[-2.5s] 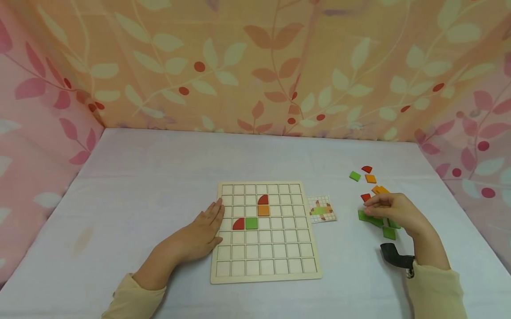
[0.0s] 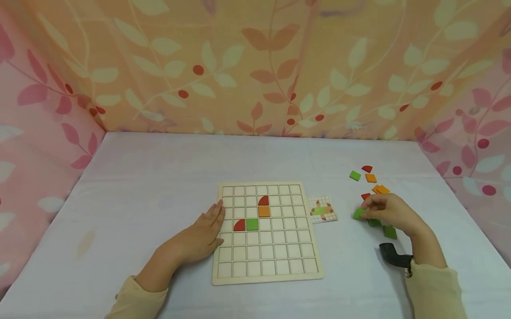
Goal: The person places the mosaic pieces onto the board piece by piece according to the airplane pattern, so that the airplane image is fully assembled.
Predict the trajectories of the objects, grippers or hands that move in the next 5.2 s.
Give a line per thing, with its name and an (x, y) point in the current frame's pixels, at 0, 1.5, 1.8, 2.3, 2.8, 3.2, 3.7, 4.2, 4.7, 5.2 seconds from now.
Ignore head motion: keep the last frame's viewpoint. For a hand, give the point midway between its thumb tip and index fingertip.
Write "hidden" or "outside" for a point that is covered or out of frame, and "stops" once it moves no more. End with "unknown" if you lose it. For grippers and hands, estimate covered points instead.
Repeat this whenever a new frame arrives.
green square tile: (360, 214) (313, 195) (302, 197) (283, 207) (271, 218) (268, 221) stops
right hand: (362, 213) (316, 194) (304, 196) (285, 205) (272, 216) (269, 220) (267, 222) (267, 222) (270, 220) (279, 215)

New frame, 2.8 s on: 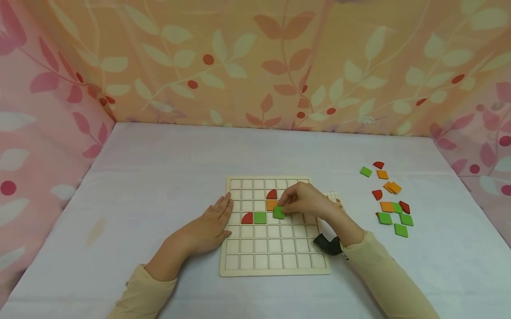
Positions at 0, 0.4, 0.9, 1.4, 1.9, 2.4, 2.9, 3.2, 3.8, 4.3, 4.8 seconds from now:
right hand: (280, 211) (277, 215) (275, 217) (275, 216) (278, 215) (288, 210) (331, 194) (349, 185) (370, 175) stops

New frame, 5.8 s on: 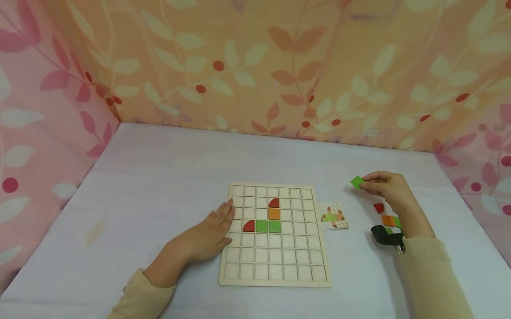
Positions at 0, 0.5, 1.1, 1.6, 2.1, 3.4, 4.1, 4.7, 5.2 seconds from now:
green square tile: (357, 183) (339, 188) (313, 205) (293, 224) (290, 225) stops
right hand: (361, 182) (343, 187) (317, 204) (296, 223) (292, 223) (318, 208) (371, 197) (391, 208) (389, 211)

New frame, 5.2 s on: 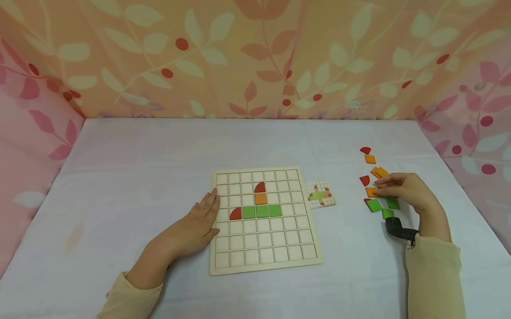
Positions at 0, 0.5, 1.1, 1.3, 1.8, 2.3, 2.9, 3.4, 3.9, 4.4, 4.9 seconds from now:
orange square tile: (372, 191) (372, 191) (367, 189) (365, 187) (357, 186) (350, 185) (339, 188) (325, 191) (312, 194) (303, 196) (306, 190)
right hand: (376, 186) (372, 192) (369, 189) (367, 187) (360, 186) (353, 186) (340, 189) (326, 191) (312, 194) (304, 195) (306, 187)

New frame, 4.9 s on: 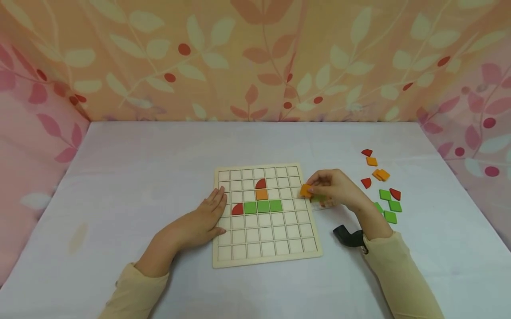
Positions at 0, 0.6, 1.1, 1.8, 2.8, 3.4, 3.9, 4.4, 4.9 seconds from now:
orange square tile: (307, 191) (308, 188) (308, 182) (290, 192) (287, 196) stops
right hand: (306, 189) (309, 187) (309, 182) (290, 191) (289, 195) (295, 189) (322, 175) (348, 168) (370, 168)

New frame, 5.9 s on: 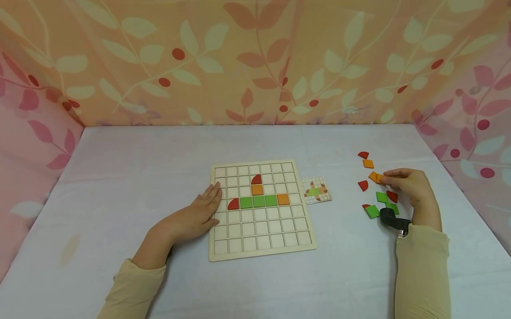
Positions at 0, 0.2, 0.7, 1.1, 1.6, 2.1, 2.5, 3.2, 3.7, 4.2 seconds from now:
orange square tile: (380, 178) (380, 179) (378, 177) (370, 172) (340, 173) (315, 182) (299, 194) (296, 198) stops
right hand: (383, 175) (382, 177) (381, 174) (371, 170) (342, 171) (316, 181) (301, 192) (297, 197) (297, 196) (312, 185)

